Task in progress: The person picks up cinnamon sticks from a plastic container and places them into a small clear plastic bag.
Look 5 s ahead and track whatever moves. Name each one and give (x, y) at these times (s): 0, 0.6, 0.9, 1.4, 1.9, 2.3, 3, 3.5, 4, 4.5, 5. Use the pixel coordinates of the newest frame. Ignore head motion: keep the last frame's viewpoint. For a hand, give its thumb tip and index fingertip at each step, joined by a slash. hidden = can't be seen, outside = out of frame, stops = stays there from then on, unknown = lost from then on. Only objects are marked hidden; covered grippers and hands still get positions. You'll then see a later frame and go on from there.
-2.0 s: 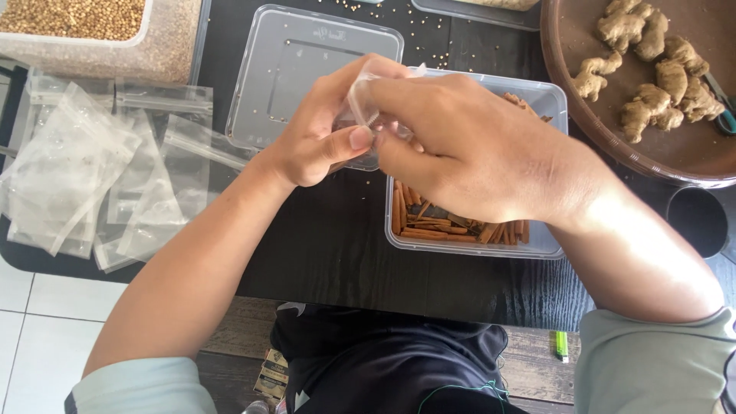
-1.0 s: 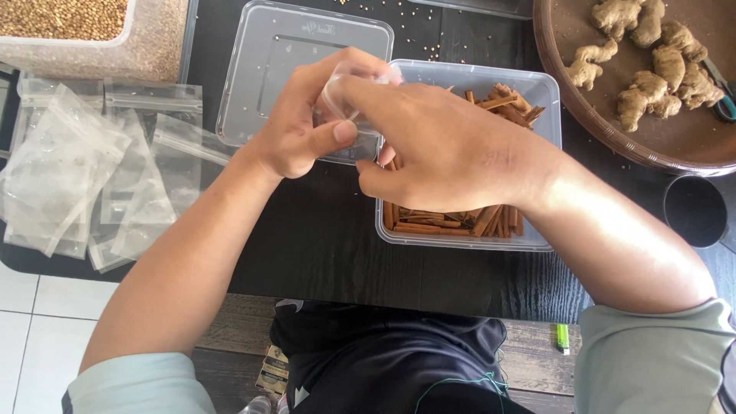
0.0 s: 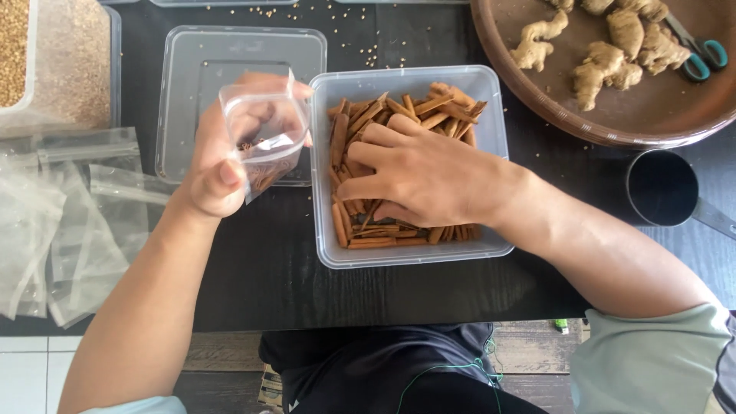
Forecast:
small clear zip bag: (265, 136) (296, 142) (298, 139) (296, 140) (295, 141) (297, 140) stops
left hand: (237, 165)/(294, 95) (271, 194)/(329, 110) (272, 190)/(326, 110) (271, 189)/(325, 108) (271, 190)/(326, 108) (273, 190)/(328, 110) (278, 188)/(327, 111) stops
right hand: (380, 216)/(342, 196) (387, 153)/(386, 158) (376, 141)/(380, 135) (411, 187)/(429, 174) (471, 191)/(435, 175) (404, 158)/(409, 152) (433, 182)/(462, 184) (424, 142)/(436, 149) (434, 167)/(439, 177) (397, 169)/(435, 159) (414, 195)/(401, 179)

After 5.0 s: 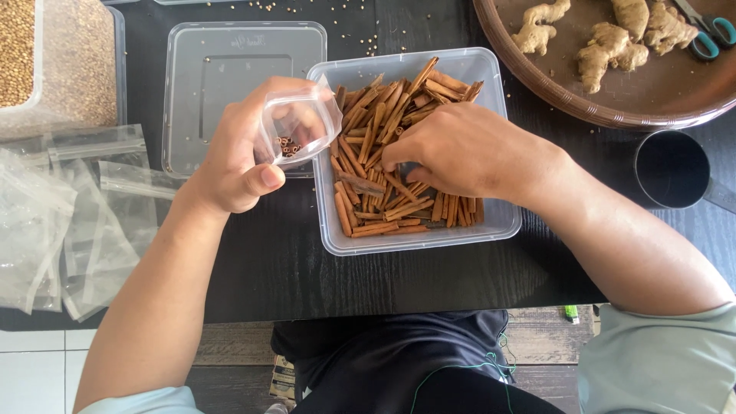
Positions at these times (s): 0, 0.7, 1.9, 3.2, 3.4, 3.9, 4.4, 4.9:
small clear zip bag: (299, 127) (279, 121) (269, 143) (235, 124) (237, 126) (248, 128) (259, 133) (266, 136)
thin cinnamon stick: hidden (382, 169) (279, 99) hidden hidden hidden hidden hidden
left hand: (278, 177)/(325, 97) (254, 150)/(309, 87) (227, 170)/(311, 93) (200, 172)/(295, 112) (213, 165)/(297, 105) (233, 163)/(302, 111) (251, 176)/(309, 100) (268, 173)/(313, 102)
right hand: (415, 184)/(402, 168) (402, 164)/(409, 159) (277, 83)/(301, 90) (202, 175)/(276, 170) (202, 178)/(267, 171) (214, 202)/(288, 175) (271, 192)/(273, 164) (292, 172)/(299, 160)

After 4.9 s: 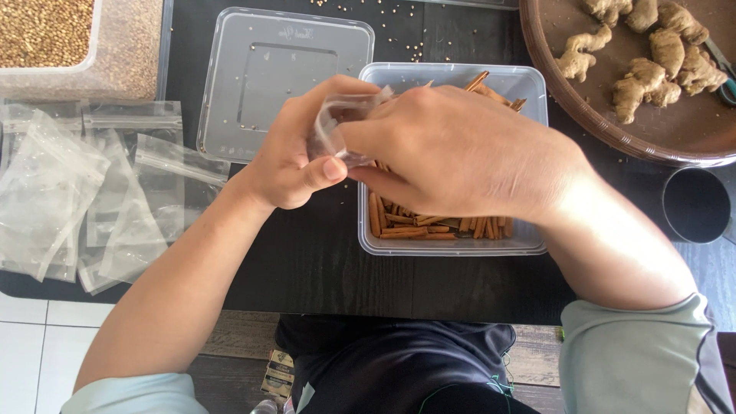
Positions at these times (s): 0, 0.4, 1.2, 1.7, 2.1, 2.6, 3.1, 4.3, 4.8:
small clear zip bag: (338, 129) (339, 132) (335, 117) (333, 119) (335, 117) (335, 118) (338, 114) stops
left hand: (343, 165)/(382, 101) (315, 153)/(375, 94) (314, 138)/(366, 82) (315, 143)/(361, 85) (315, 142)/(361, 83) (315, 143)/(359, 85) (319, 143)/(364, 84) stops
right hand: (351, 168)/(359, 156) (368, 147)/(355, 149) (485, 150)/(505, 128) (489, 150)/(496, 122) (522, 158)/(499, 172) (469, 159)/(492, 164) (443, 157)/(464, 155) (445, 147)/(482, 142) (431, 198)/(441, 189)

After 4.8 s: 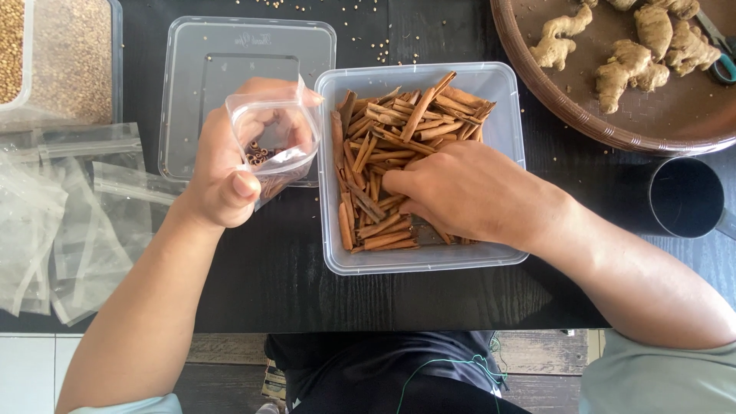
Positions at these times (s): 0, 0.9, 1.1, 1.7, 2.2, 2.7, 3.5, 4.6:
small clear zip bag: (274, 140) (275, 141) (275, 140) (276, 142) (277, 142) (279, 143) (279, 149) (266, 160)
left hand: (248, 182)/(309, 104) (248, 184)/(311, 108) (249, 185)/(313, 107) (250, 183)/(311, 107) (249, 185)/(311, 108) (254, 188)/(314, 108) (256, 191)/(316, 111) (225, 202)/(303, 103)
right hand: (402, 207)/(412, 197) (401, 184)/(419, 195) (383, 185)/(395, 171) (406, 153)/(406, 145) (409, 221)/(376, 215) (428, 194)/(427, 201) (434, 147)/(408, 92) (400, 163)/(400, 153)

